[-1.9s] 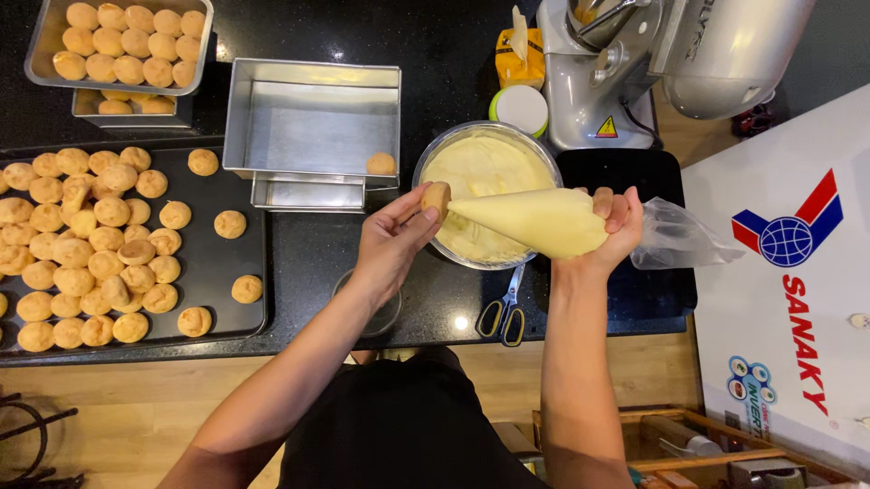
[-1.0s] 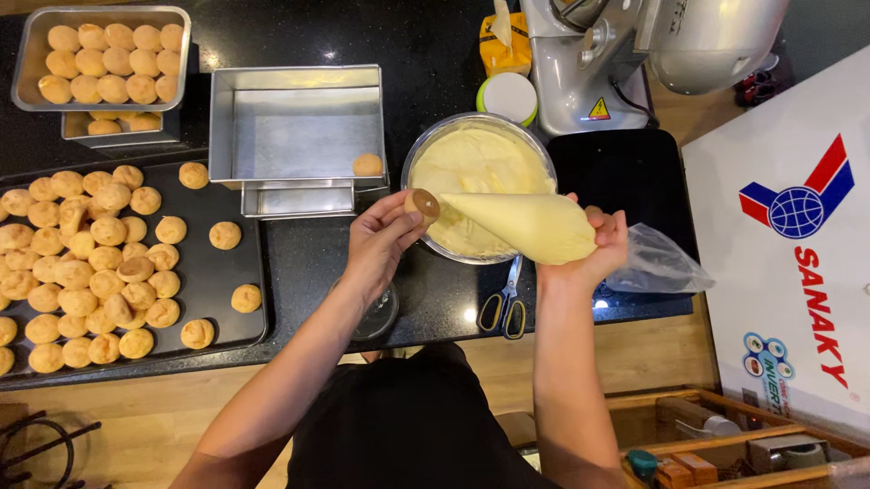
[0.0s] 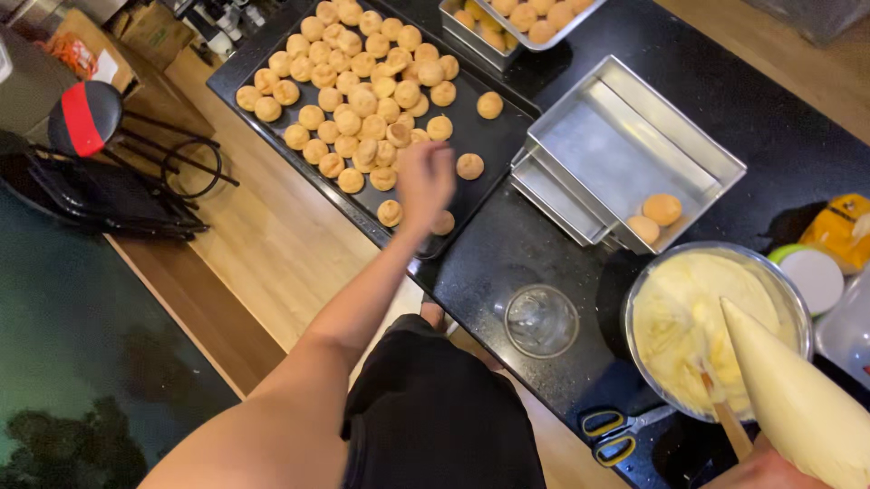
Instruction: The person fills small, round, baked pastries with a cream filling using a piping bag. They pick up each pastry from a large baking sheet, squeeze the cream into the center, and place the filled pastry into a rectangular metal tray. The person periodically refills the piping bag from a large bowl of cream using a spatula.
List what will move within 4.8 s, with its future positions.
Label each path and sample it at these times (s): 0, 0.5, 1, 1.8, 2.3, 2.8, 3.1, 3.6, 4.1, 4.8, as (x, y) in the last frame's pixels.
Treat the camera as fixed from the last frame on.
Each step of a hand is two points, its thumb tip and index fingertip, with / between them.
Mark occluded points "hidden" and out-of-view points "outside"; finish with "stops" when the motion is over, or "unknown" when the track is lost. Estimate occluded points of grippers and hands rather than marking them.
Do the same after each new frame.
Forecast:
piping bag of cream: (799, 401) (753, 337) (662, 282) (721, 344) (725, 351) (725, 358) (730, 370) (750, 399) (760, 437) (747, 360)
small round pastry: (351, 179) (356, 186) (481, 206) (615, 267) (619, 270) (620, 272) (634, 286) (667, 279) (678, 198) (677, 201)
left hand: (445, 152)/(440, 146) (358, 184)/(358, 183) (469, 207)/(472, 191) (601, 274)/(618, 246) (610, 278)/(624, 249) (610, 279)/(625, 252) (630, 297)/(641, 266) (661, 283)/(672, 267) (687, 200)/(683, 181) (391, 178)/(376, 167)
right hand: outside/(846, 459) (863, 377)/(830, 389) (762, 288)/(748, 323) (860, 371)/(811, 402) (865, 377)/(814, 410) (867, 390)/(813, 418) (864, 411)/(822, 436) (856, 460)/(823, 476) outside (851, 402)/(826, 414)

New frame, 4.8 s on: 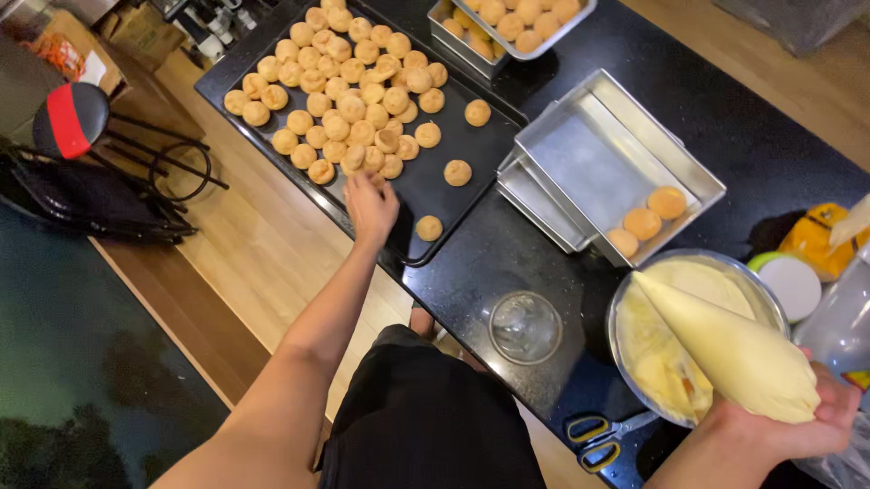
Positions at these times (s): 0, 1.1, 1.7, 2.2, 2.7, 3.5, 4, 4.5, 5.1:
piping bag of cream: (741, 356) (664, 270) (662, 274) (668, 277) (703, 305) (728, 337) (738, 352) (735, 360) (741, 379)
small round pastry: hidden hidden (418, 164) (503, 183) (600, 225) (620, 257) (637, 268) (642, 275) (648, 289)
left hand: (391, 178)/(376, 167) (419, 170)/(408, 176) (419, 166)/(418, 167) (494, 182)/(498, 166) (579, 218)/(607, 211) (605, 260)/(622, 243) (624, 271)/(640, 257) (629, 277)/(646, 263) (636, 289)/(649, 276)
right hand: (841, 396)/(817, 408) (766, 271)/(751, 308) (772, 270)/(752, 313) (777, 292)/(750, 326) (835, 336)/(789, 360) outside/(821, 394) outside/(835, 416) outside/(826, 423) outside/(828, 446)

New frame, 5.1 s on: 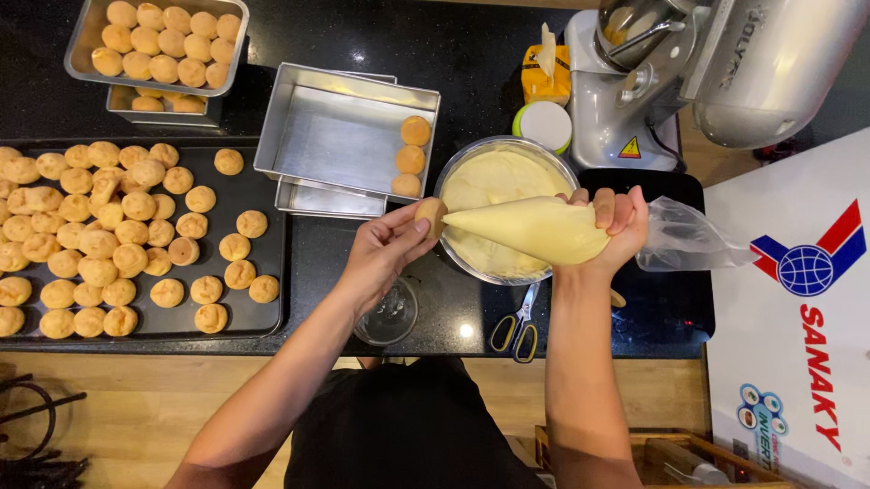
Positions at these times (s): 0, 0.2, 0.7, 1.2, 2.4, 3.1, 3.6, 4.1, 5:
piping bag of cream: (544, 228) (549, 233) (549, 236) (547, 251) (553, 233) (470, 212) (428, 225) (456, 227) (462, 227)
small round pastry: (430, 217) (435, 222) (433, 217) (424, 206) (377, 182) stops
small round pastry: (167, 292) (167, 292) (167, 292) (167, 292) (167, 292) (170, 286) (313, 235) (353, 231) (358, 229)
left hand: (423, 224)/(432, 203) (435, 228)/(439, 210) (424, 223)/(433, 208) (416, 211)/(422, 196) (237, 237)/(231, 236) (165, 281)/(154, 279) (296, 244)/(304, 217) (338, 250)/(343, 214) unknown
right hand: (639, 192)/(614, 233) (642, 199)/(622, 237) (634, 221)/(622, 252) (630, 266)/(608, 280) (615, 219)/(613, 241) (537, 170)/(534, 219) (517, 168)/(501, 215) (551, 157)/(531, 214) (555, 160)/(536, 215)

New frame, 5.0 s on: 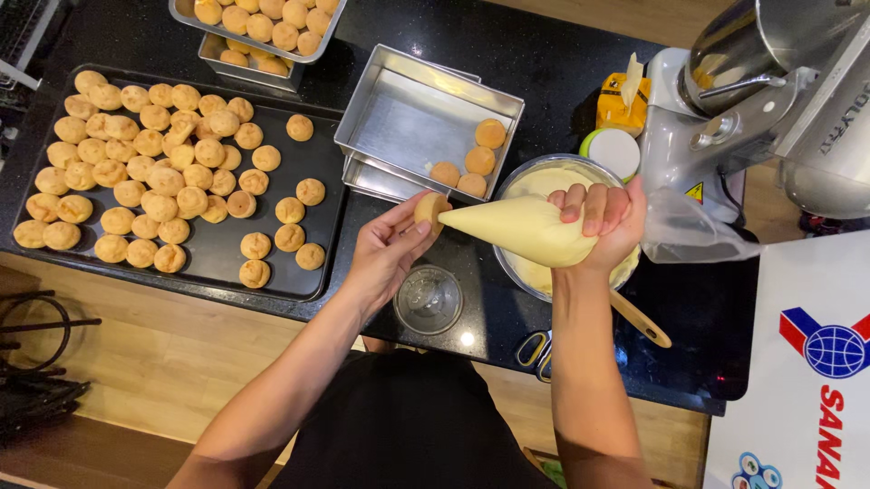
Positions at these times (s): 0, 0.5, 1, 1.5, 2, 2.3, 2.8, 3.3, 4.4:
piping bag of cream: (533, 230) (529, 233) (552, 241) (591, 270) (621, 299) (618, 306) (615, 311) stops
small round pastry: (430, 213) (432, 213) (446, 215) (500, 229) (538, 238) (536, 247) stops
right hand: (642, 180)/(613, 230) (632, 183)/(606, 236) (654, 208)/(626, 246) (680, 264)/(664, 288) (711, 328)/(686, 344) (702, 338)/(681, 354) (695, 340)/(677, 357) stops

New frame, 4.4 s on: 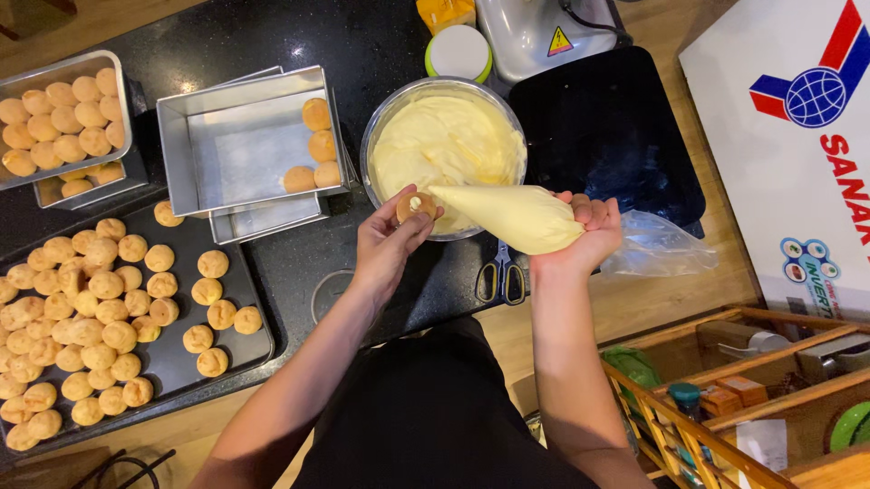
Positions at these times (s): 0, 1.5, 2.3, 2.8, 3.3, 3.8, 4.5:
piping bag of cream: (517, 217) (513, 231) (557, 235) (526, 215) (482, 165) (399, 165) (376, 176)
small round pastry: (416, 208) (422, 220) (245, 165) (296, 156) (270, 154) stops
left hand: (422, 216)/(413, 186) (447, 235)/(427, 200) (263, 164)/(247, 151) (289, 141)/(284, 136) (170, 285)/(152, 285) (157, 303)/(145, 300) (174, 304)/(163, 303)
right hand: (610, 201)/(593, 229) (604, 212)/(587, 237) (680, 234)/(632, 258) (646, 199)/(599, 231) (559, 127)/(539, 142) (452, 92)/(434, 121) (411, 104)/(415, 142)

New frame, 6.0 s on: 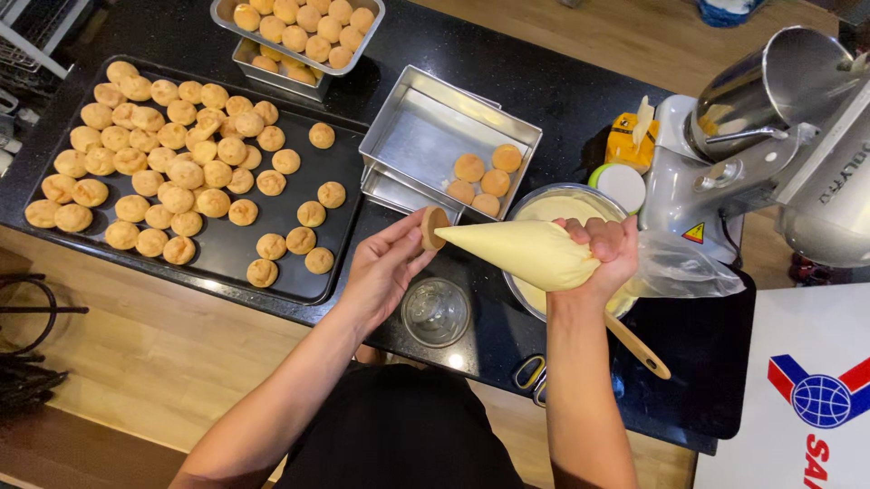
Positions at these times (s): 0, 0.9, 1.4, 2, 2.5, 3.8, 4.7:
piping bag of cream: (533, 253) (538, 253) (536, 254) (533, 254) (541, 259) (554, 276) (585, 296)
small round pastry: (434, 228) (445, 235) (447, 235) (447, 232) (452, 231) (469, 249) (509, 260)
left hand: (415, 233)/(429, 211) (432, 240)/(442, 217) (437, 239)/(447, 218) (437, 237)/(447, 217) (441, 235)/(450, 216) (465, 254)/(468, 236) (506, 282)/(514, 245)
right hand: (637, 223)/(612, 258) (646, 206)/(618, 256) (645, 214)/(617, 258) (633, 211)/(609, 256) (646, 220)/(621, 264) (647, 241)/(629, 282) (677, 285)/(660, 312)

